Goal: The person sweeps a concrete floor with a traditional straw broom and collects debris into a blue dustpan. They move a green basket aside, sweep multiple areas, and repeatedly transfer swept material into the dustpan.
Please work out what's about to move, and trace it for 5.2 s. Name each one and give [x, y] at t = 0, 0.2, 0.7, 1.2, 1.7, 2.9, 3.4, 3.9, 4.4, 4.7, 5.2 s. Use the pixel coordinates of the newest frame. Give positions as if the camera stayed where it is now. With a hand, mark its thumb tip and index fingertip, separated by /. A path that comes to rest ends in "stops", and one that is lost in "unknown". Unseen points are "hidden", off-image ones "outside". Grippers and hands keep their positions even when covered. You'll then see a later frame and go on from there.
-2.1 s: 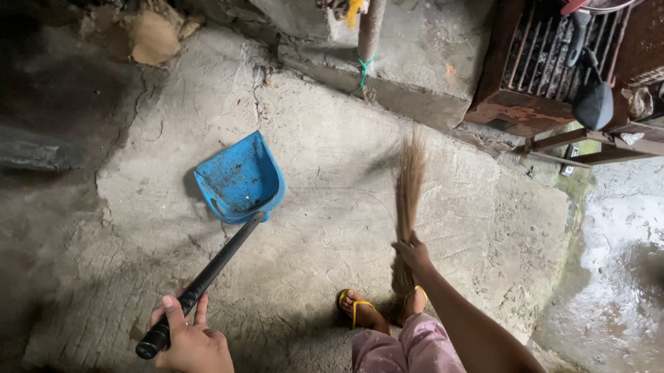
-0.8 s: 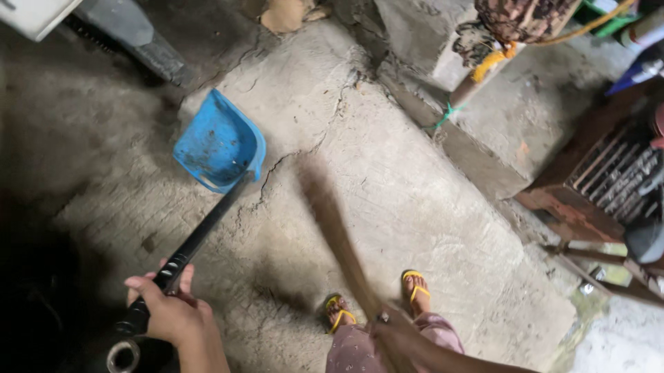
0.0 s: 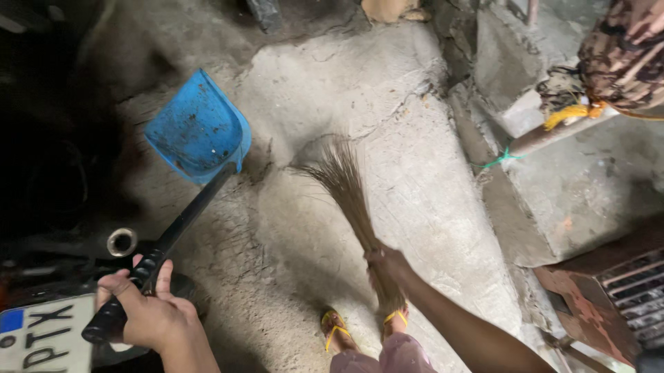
blue dustpan with long black handle: [201, 135] [181, 134] [162, 132] [193, 135] [206, 140] [366, 177] [407, 176] [420, 178] [417, 182] [417, 182] [421, 177]
straw broom: [359, 220] [309, 232] [290, 205] [325, 156] [327, 129] [514, 147] [505, 176] [490, 125] [509, 155] [518, 179] [447, 133]
left hand: [101, 276]/[119, 277] [81, 282]/[101, 281] [75, 274]/[92, 274] [109, 260]/[122, 257] [132, 251]/[147, 251] [332, 220]/[327, 221] [453, 218]/[439, 211] [469, 209]/[458, 209] [460, 203]/[452, 205] [457, 199]/[451, 204] [462, 210]/[454, 204]
right hand: [363, 260]/[362, 246] [336, 271]/[332, 253] [309, 242]/[314, 222] [325, 194]/[333, 181] [339, 152]/[338, 164] [531, 249]/[553, 212] [546, 252]/[551, 212] [533, 191]/[540, 180] [541, 217]/[549, 187] [558, 233]/[552, 189] [492, 174]/[478, 146]

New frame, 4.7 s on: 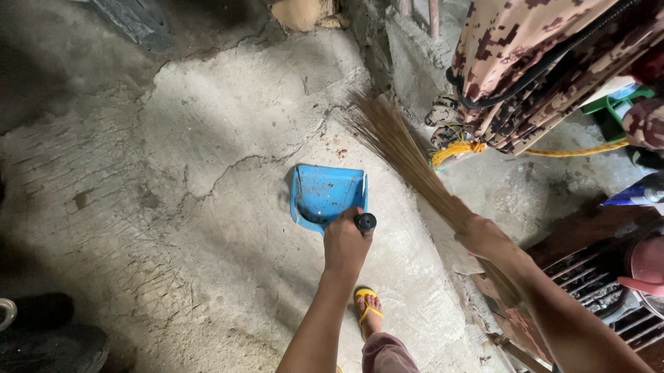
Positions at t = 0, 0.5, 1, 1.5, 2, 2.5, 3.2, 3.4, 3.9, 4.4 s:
straw broom: [427, 184] [363, 141] [407, 165] [413, 194] [419, 194] [428, 231] [437, 197] [404, 183] [429, 159] [407, 168]
left hand: [366, 212]/[361, 217] [370, 223]/[363, 217] [370, 222]/[363, 216] [369, 219]/[362, 218] [367, 222]/[361, 221] [372, 225]/[363, 223] [372, 232]/[363, 233] [365, 234]/[357, 234] [359, 235]/[350, 234] [359, 236]/[350, 237]
right hand: [460, 234]/[455, 193] [405, 180]/[393, 153] [433, 210]/[437, 193] [439, 244]/[441, 214] [437, 232]/[438, 198] [451, 276]/[452, 234] [457, 244]/[457, 199] [415, 225]/[422, 202] [431, 199]/[439, 185] [416, 212]/[420, 181]

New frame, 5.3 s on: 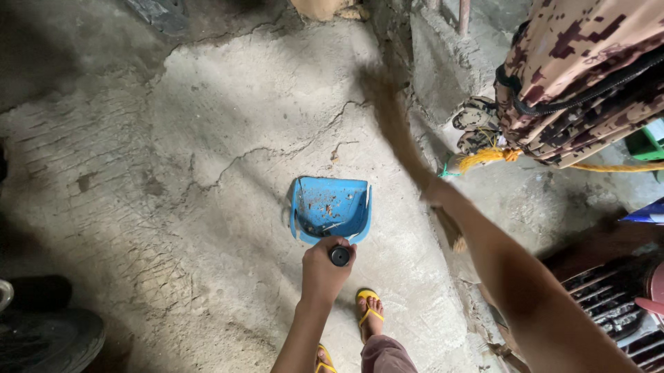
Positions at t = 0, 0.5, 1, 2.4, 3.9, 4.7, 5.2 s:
blue dustpan with long black handle: [330, 209] [329, 207] [333, 213] [339, 232] [309, 275] [316, 291] [304, 320]
straw broom: [410, 157] [427, 124] [454, 179] [438, 247] [420, 240] [442, 273] [449, 271]
left hand: [354, 246]/[345, 245] [354, 244]/[345, 246] [360, 245]/[349, 249] [364, 277]/[355, 276] [335, 303]/[326, 304] [312, 329]/[309, 320] [286, 368]/[285, 355]
right hand: [418, 199]/[427, 171] [435, 171]/[447, 148] [493, 231]/[488, 199] [477, 305]/[468, 267] [427, 276]/[448, 258] [461, 336]/[463, 292] [464, 328]/[465, 283]

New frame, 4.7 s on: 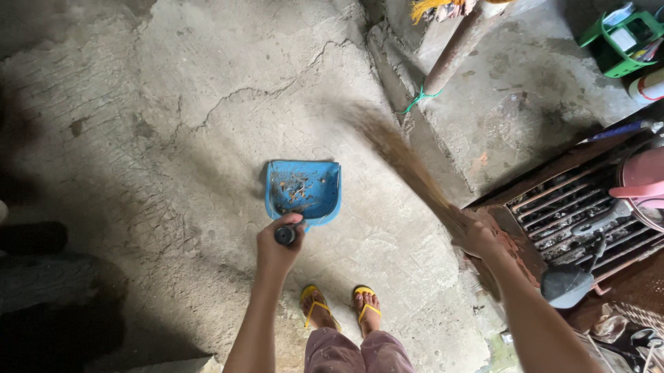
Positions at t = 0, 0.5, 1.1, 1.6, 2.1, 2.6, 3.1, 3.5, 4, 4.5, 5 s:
blue dustpan with long black handle: [303, 193] [292, 216] [279, 218] [274, 217] [275, 217] [280, 219] [280, 221] [281, 223] [285, 221] [283, 220] [282, 201]
straw broom: [427, 190] [431, 180] [405, 149] [333, 134] [309, 75] [371, 109] [404, 157] [399, 203] [394, 217] [398, 227] [397, 161]
left hand: [301, 226]/[298, 218] [278, 256]/[277, 246] [276, 243]/[274, 236] [273, 240]/[271, 235] [273, 236]/[270, 231] [275, 236]/[271, 232] [279, 234]/[274, 233] [287, 239]/[280, 238] [293, 245]/[288, 239] [290, 248]/[288, 240] [272, 244]/[270, 231]
right hand: [446, 244]/[449, 206] [446, 229]/[447, 190] [449, 189]/[446, 155] [370, 177]/[364, 153] [373, 109]/[380, 103] [441, 133]/[421, 109] [464, 201]/[448, 165] [459, 233]/[435, 201] [442, 264]/[427, 227] [440, 274]/[429, 236] [442, 224]/[440, 187]

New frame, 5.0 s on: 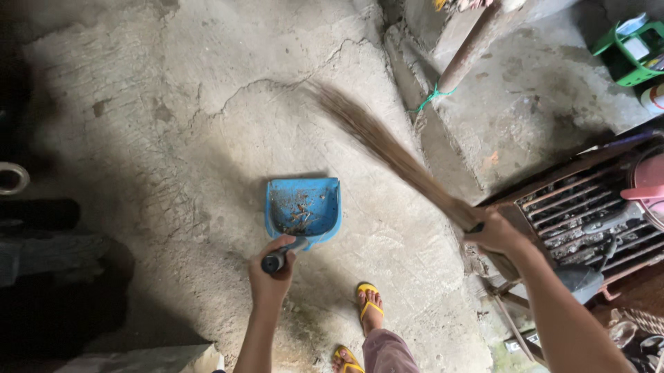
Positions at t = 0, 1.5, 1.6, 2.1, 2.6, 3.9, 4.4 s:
blue dustpan with long black handle: [303, 211] [240, 61] [236, 57] [224, 48] [204, 50] [152, 67] [98, 42]
straw broom: [417, 176] [422, 86] [413, 53] [396, 83] [366, 97] [369, 123] [244, 208]
left hand: [291, 254]/[290, 241] [230, 129]/[226, 120] [228, 127]/[225, 118] [221, 124]/[216, 115] [210, 125]/[204, 115] [153, 140]/[144, 131] [100, 127]/[88, 116]
right hand: [462, 242]/[460, 204] [442, 145]/[452, 111] [431, 107]/[443, 76] [440, 130]/[438, 99] [395, 121]/[388, 107] [389, 166]/[389, 134] [266, 241]/[262, 230]

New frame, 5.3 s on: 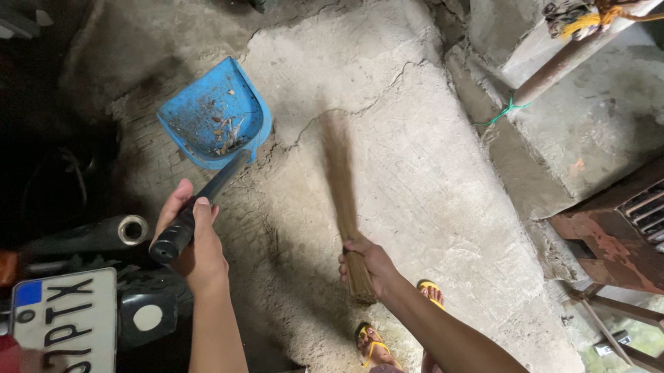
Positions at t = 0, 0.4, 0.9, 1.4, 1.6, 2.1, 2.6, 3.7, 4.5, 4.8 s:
blue dustpan with long black handle: [216, 120] [239, 107] [265, 99] [285, 63] [292, 63] [315, 57] [344, 60] [351, 120] [348, 188] [366, 257]
straw broom: [345, 212] [362, 206] [416, 167] [354, 186] [400, 191] [410, 197] [425, 187] [429, 266] [432, 336] outside
left hand: [202, 201]/[188, 188] [224, 185]/[211, 171] [249, 171]/[240, 159] [272, 148]/[261, 134] [275, 145]/[262, 130] [289, 136]/[277, 122] [309, 134]/[300, 119] [304, 185]/[297, 170] [317, 272]/[306, 258] [339, 347]/[325, 332]
right hand: [353, 239]/[347, 237] [367, 229]/[361, 235] [412, 213]/[408, 212] [371, 223]/[372, 210] [399, 225]/[400, 215] [409, 225]/[415, 210] [416, 208]/[417, 202] [425, 305]/[435, 290] outside/[447, 366] outside

